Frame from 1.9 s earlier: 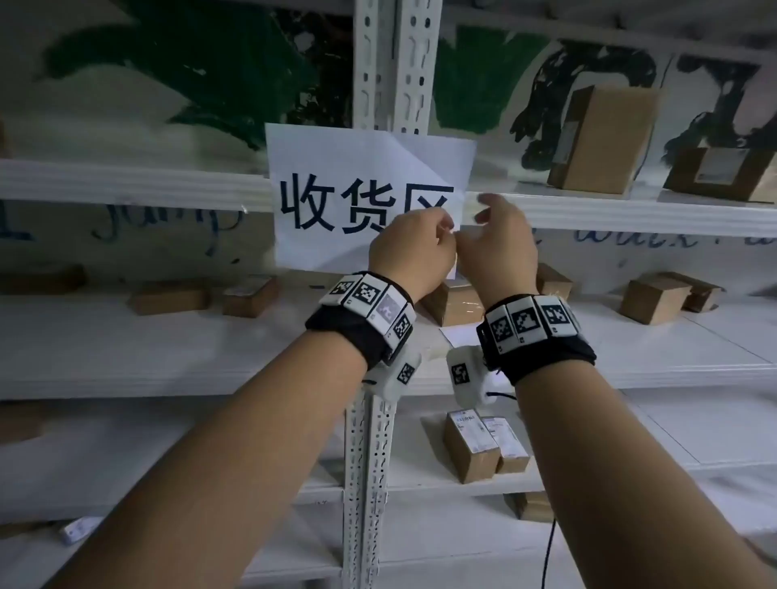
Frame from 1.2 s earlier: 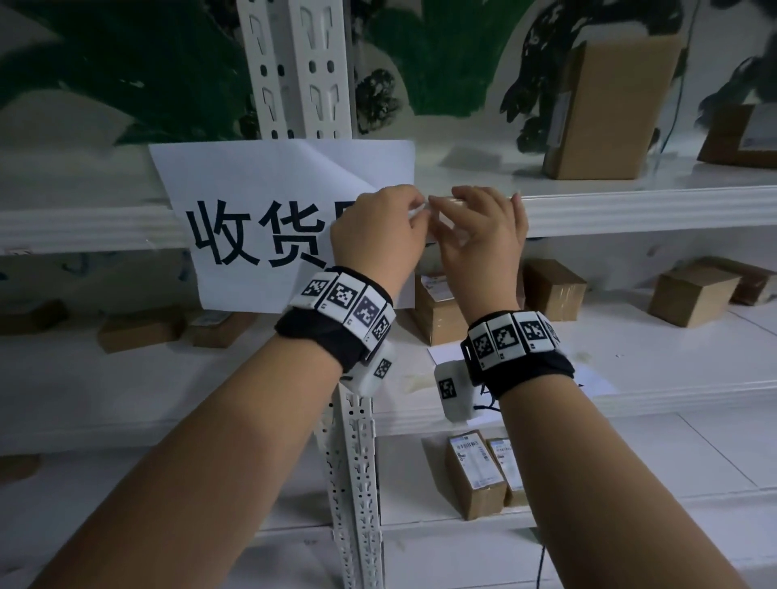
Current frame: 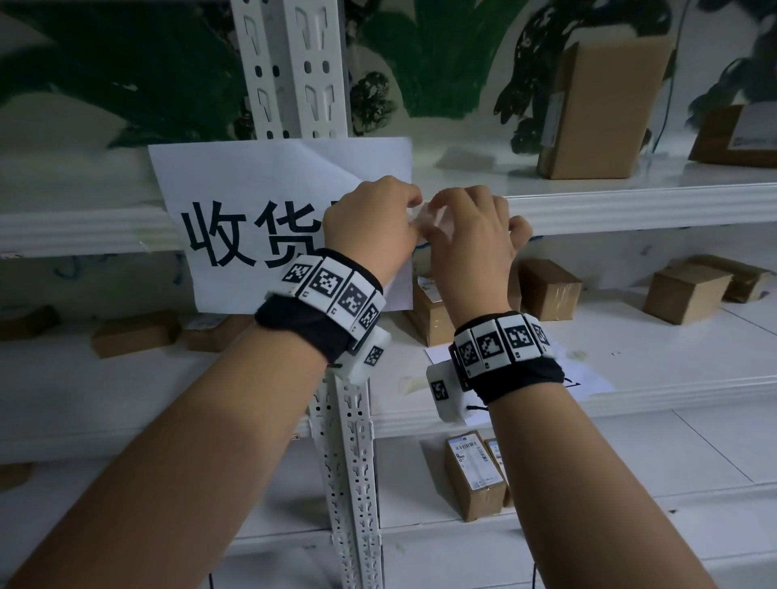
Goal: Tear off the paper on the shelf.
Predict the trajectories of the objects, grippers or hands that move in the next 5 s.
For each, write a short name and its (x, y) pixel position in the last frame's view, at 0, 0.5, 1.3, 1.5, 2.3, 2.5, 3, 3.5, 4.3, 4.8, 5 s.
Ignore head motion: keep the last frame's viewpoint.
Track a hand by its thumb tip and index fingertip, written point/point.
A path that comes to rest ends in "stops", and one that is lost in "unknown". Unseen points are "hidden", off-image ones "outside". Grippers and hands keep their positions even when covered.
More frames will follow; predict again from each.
white paper sign 收货区: (291, 226) (290, 226) (287, 227) (286, 226) (282, 233) (275, 238) (243, 245) (160, 251) (69, 253) (52, 252) (33, 264)
left hand: (419, 215)/(420, 197) (406, 216)/(415, 198) (399, 218)/(416, 194) (404, 220)/(418, 196) (399, 224)/(410, 185) (390, 224)/(395, 187) (356, 224)/(365, 195) (241, 218)/(245, 201) (30, 275)/outside outside outside
right hand: (435, 227)/(431, 211) (432, 227)/(434, 214) (443, 232)/(437, 222) (429, 232)/(427, 222) (420, 232)/(424, 232) (412, 241)/(422, 234) (368, 251)/(369, 244) (286, 246)/(296, 250) (141, 283)/(150, 244) (130, 282)/(145, 235) (107, 289)/(124, 234)

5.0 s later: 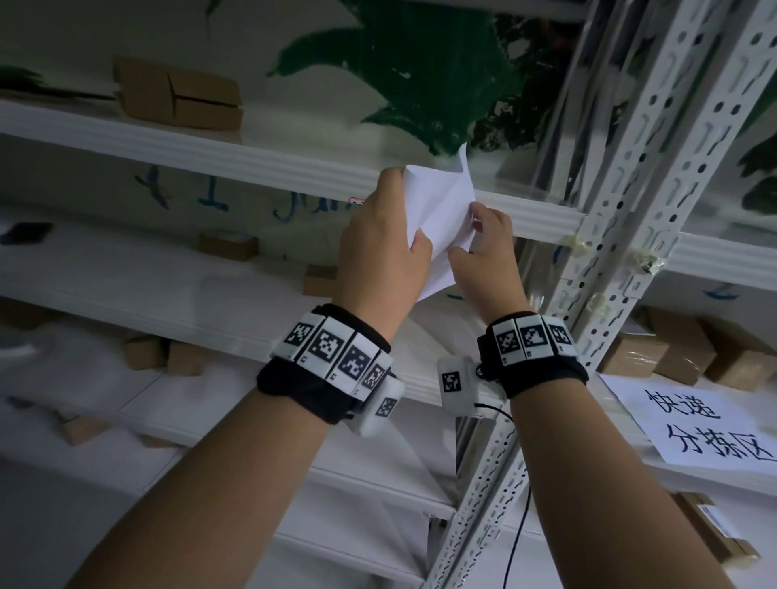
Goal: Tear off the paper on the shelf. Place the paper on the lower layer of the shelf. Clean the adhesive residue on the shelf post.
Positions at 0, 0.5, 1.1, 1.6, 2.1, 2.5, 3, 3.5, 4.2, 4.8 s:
white paper sign 收货区: (439, 219) (359, 216) (293, 323) (266, 260) (298, 274) (350, 312) (357, 337) (356, 340) (353, 331) (340, 333)
left hand: (413, 232)/(400, 179) (354, 253)/(341, 218) (287, 262)/(246, 263) (253, 296)/(230, 312) (240, 336)/(199, 316) (314, 334)/(294, 322) (344, 353)/(318, 338) (344, 353)/(321, 346) (340, 354)/(318, 336) (490, 259)/(495, 252)
right hand: (455, 250)/(469, 208) (347, 274)/(338, 271) (287, 316)/(285, 278) (264, 231)/(252, 223) (354, 273)/(356, 270) (406, 304)/(409, 313) (408, 326)/(420, 325) (403, 336)/(419, 334) (397, 348)/(419, 340) (502, 264)/(485, 259)

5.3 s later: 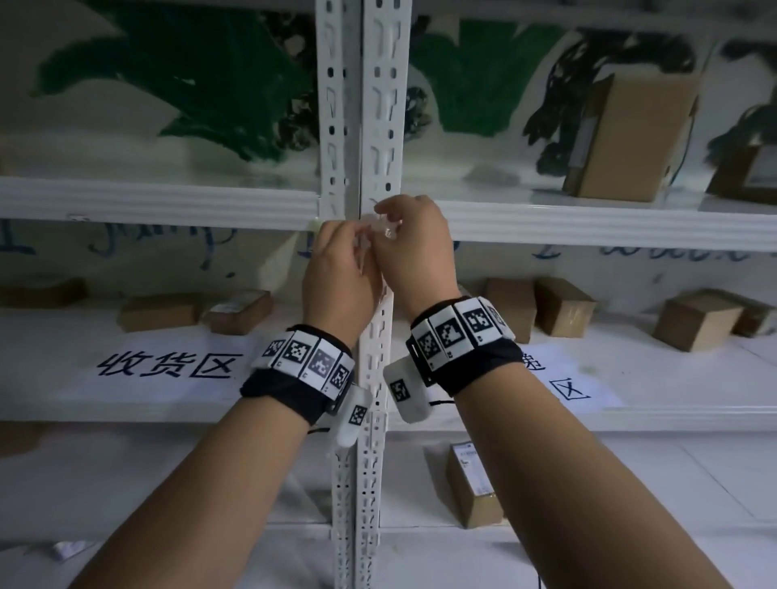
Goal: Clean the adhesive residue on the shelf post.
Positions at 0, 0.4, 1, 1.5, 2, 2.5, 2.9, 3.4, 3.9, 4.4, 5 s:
crumpled clear tape scrap: (382, 227) (371, 238) (364, 262) (311, 266) hidden hidden hidden hidden hidden hidden hidden
small yellowish tape strip: (337, 284) (337, 284) (337, 284) (337, 284) (337, 284) (346, 281) (353, 285) (352, 293) (304, 297) hidden hidden
left hand: (369, 247)/(370, 229) (361, 257)/(366, 227) (355, 274)/(354, 247) (326, 264)/(310, 256) (290, 336)/(278, 324) (353, 284)/(352, 271) (357, 280)/(358, 272) (354, 288)/(356, 278) (316, 297)/(316, 293) (284, 379)/(292, 376) (307, 345)/(308, 338)
right hand: (380, 228)/(378, 209) (375, 236)/(372, 233) (374, 259)/(380, 262) (356, 263)/(359, 261) (367, 286)/(368, 276) (367, 282)/(371, 280) (374, 288)/(378, 291) (370, 302)/(371, 304) (354, 303)/(344, 292) (354, 306)/(343, 304) (328, 270)/(333, 263)

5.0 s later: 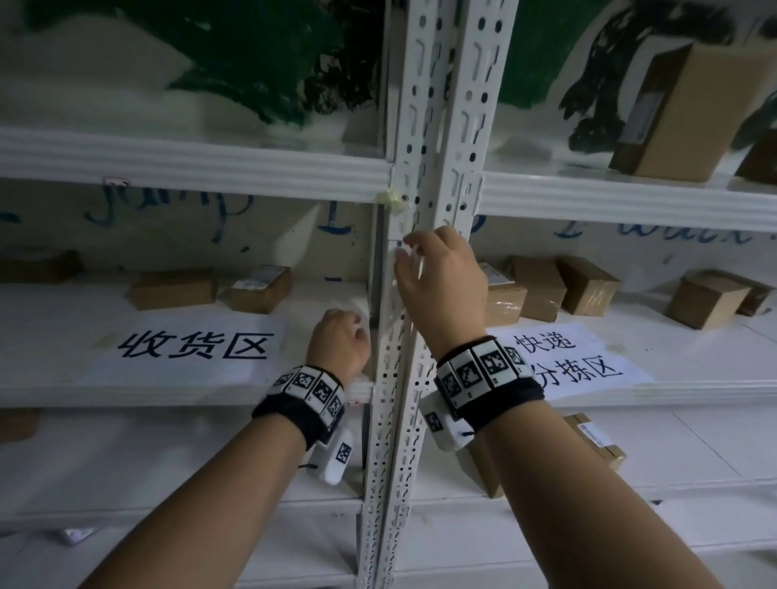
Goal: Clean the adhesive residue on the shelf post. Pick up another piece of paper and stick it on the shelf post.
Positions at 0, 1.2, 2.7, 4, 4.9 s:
white paper sign 快递分拣区: (561, 358) (561, 358) (561, 358) (561, 358) (571, 345)
left hand: (360, 327)/(356, 319) (382, 217)/(383, 218) (343, 326)/(356, 327) (590, 374)/(570, 347) (522, 352)/(543, 345)
right hand: (405, 249)/(406, 241) (398, 222)/(398, 231) (389, 278)/(386, 281) (608, 340)/(597, 330) (653, 353)/(655, 349)

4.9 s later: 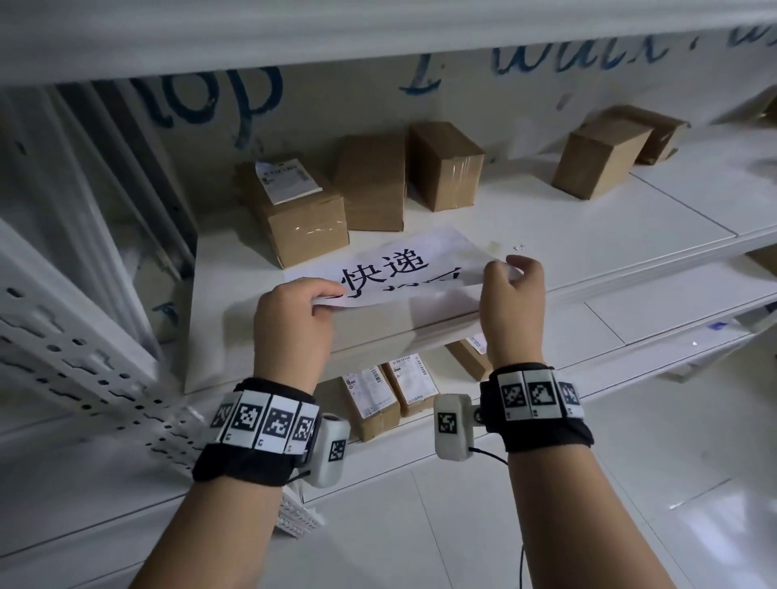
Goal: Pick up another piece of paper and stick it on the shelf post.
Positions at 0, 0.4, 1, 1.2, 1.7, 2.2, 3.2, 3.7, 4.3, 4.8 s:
white paper sign 快递分拣区: (395, 273) (401, 282) (378, 310) (376, 324) hidden hidden outside outside outside outside
left hand: (313, 307)/(343, 290) (306, 314)/(347, 287) (279, 382)/(296, 356) (303, 427)/(275, 387) outside unknown
right hand: (494, 270)/(504, 257) (503, 298)/(499, 268) (497, 293)/(492, 282) (492, 293)/(483, 284) unknown

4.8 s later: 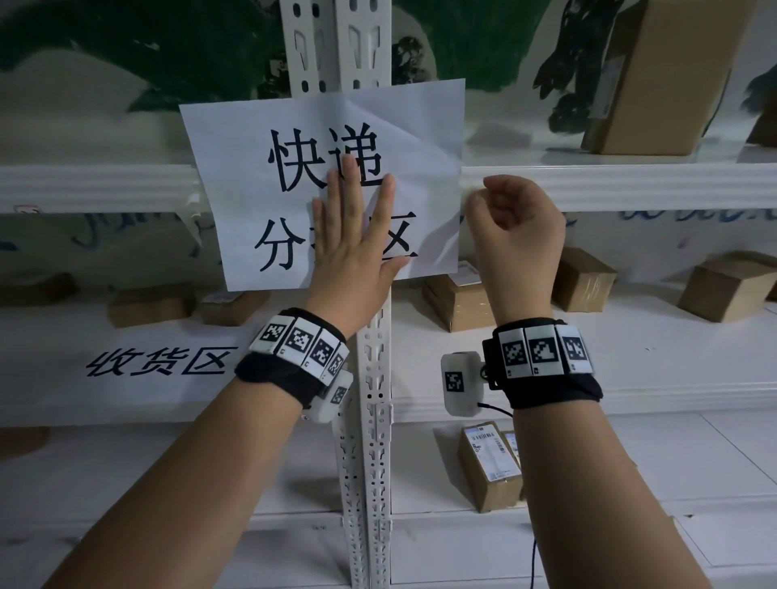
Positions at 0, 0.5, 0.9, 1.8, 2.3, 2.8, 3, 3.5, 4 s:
white paper sign 快递分拣区: (331, 189) (331, 188) (331, 186) (336, 191) (343, 193) (352, 191) (349, 194) (326, 192) (278, 190)
left hand: (402, 253)/(377, 177) (401, 255)/(376, 179) (401, 257)/(375, 180) (396, 265)/(366, 182) (269, 239)/(254, 175) (184, 210)/(155, 184) (160, 199)/(122, 174) (160, 204)/(128, 184) (130, 189)/(116, 164)
right hand: (484, 198)/(487, 188) (494, 199)/(493, 195) (502, 192)/(507, 186) (500, 180)/(493, 165) (344, 233)/(358, 192) (344, 225)/(368, 181) (332, 212)/(368, 173) (236, 188)/(304, 156) (100, 186)/(201, 158)

